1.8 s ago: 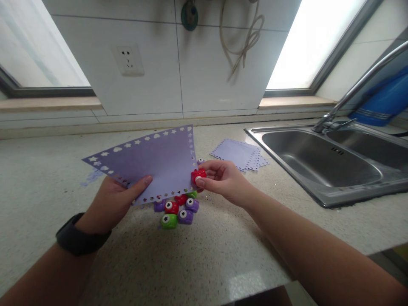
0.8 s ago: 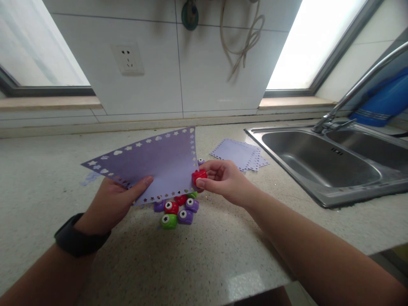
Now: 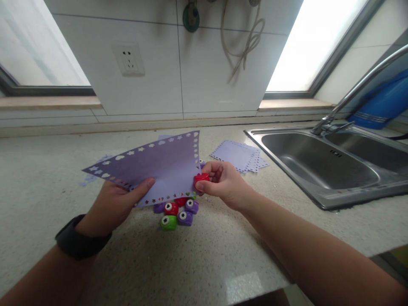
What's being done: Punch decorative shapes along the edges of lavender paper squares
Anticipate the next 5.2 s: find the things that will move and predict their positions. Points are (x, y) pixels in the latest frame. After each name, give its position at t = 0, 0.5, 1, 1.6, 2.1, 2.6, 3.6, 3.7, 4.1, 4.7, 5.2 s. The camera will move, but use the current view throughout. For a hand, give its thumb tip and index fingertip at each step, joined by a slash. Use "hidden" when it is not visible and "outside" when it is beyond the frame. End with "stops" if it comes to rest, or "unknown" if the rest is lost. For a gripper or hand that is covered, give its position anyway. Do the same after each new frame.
lavender paper square with punched border: (159, 167) (158, 165) (155, 158) (149, 154) (150, 154) (150, 154) (142, 149) (142, 149) (150, 155) (160, 173) (157, 181)
red craft punch: (201, 182) (202, 174) (204, 169) (207, 173) (211, 190) (215, 190) stops
green craft punch: (191, 196) (191, 196) (191, 196) (191, 196) (191, 196) (191, 196) (191, 196) (191, 190) (208, 155) (214, 157) (213, 170)
left hand: (155, 177)/(157, 172) (154, 176)/(155, 174) (148, 170)/(150, 169) (142, 165)/(147, 161) (142, 166)/(146, 158) (143, 169)/(146, 161) (139, 165)/(141, 157) (139, 165)/(142, 157) (145, 169)/(148, 162) (153, 178)/(154, 173) (149, 180)/(152, 177)
right hand: (192, 192)/(201, 181) (196, 176)/(198, 172) (199, 168)/(200, 168) (204, 175)/(208, 179) (206, 187)/(217, 190) (211, 180)/(217, 184) (193, 195)/(189, 188) (196, 193)/(191, 186) (207, 157)/(211, 153) (210, 172)/(221, 151) (207, 186)/(219, 164)

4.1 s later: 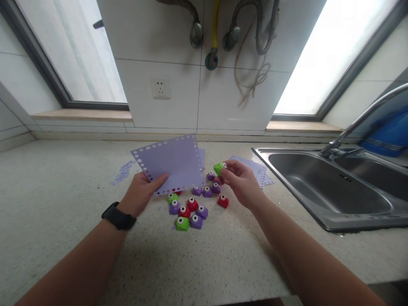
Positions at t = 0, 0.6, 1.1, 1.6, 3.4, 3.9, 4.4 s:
lavender paper square with punched border: (173, 164) (179, 179) (177, 186) (175, 187) (177, 185) (172, 174) (172, 178)
green craft punch: (220, 168) (226, 170) (225, 180) (221, 181) (218, 181) (211, 185) (212, 186)
left hand: (169, 175)/(169, 169) (174, 183)/(174, 179) (171, 184)/(173, 182) (170, 185)/(172, 181) (171, 183)/(173, 182) (166, 179)/(165, 175) (166, 178)/(166, 177)
right hand: (219, 170)/(222, 167) (223, 182)/(232, 166) (220, 192)/(230, 176) (215, 193)/(224, 176) (212, 193)/(217, 176) (207, 196)/(208, 181) (207, 197)/(208, 181)

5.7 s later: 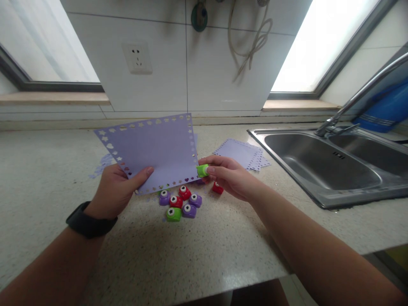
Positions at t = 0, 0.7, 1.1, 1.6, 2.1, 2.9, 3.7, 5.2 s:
right hand: (204, 170)/(198, 165) (202, 171)/(197, 167) (202, 173)/(197, 167) (202, 171)/(197, 166) (201, 173)/(197, 169) (200, 175)/(196, 172) (202, 173)/(197, 168) (200, 178)/(196, 174)

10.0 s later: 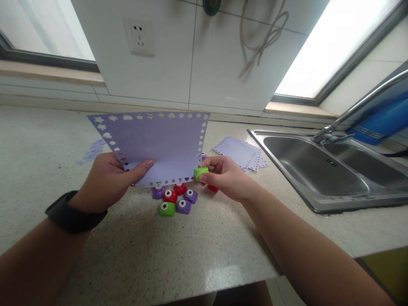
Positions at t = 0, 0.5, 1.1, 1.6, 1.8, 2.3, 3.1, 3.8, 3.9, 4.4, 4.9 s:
green craft punch: (201, 174) (201, 173) (201, 174) (201, 174) (202, 173) (201, 173) (202, 174) (202, 173) (201, 174) (205, 169) (213, 156)
right hand: (195, 177)/(198, 174) (196, 176)/(199, 172) (196, 178)/(199, 173) (195, 178)/(199, 173) (195, 179)/(200, 173) (195, 182)/(200, 171) (196, 178)/(200, 172) (194, 177)/(203, 169) (194, 177)/(203, 170) (202, 169)/(200, 165) (207, 155)/(208, 154)

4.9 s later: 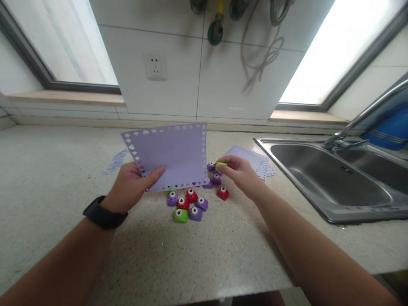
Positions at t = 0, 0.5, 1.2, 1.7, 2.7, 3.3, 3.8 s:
lavender paper square with punched border: (171, 157) (166, 155) (160, 179) (170, 201) (197, 117) (199, 116) (185, 130)
green craft punch: (221, 167) (219, 185) (222, 223) (228, 250) stops
left hand: (168, 170)/(165, 165) (161, 166)/(160, 162) (150, 195)/(159, 184) (172, 233)/(179, 195) (158, 234)/(163, 215) (160, 244)/(166, 217) (180, 233)/(183, 201)
right hand: (215, 165)/(216, 165) (213, 188)/(216, 189) (225, 213)/(226, 220) (213, 257)/(207, 223) (230, 123)/(225, 125) (237, 115)/(230, 117) (218, 153)/(208, 148)

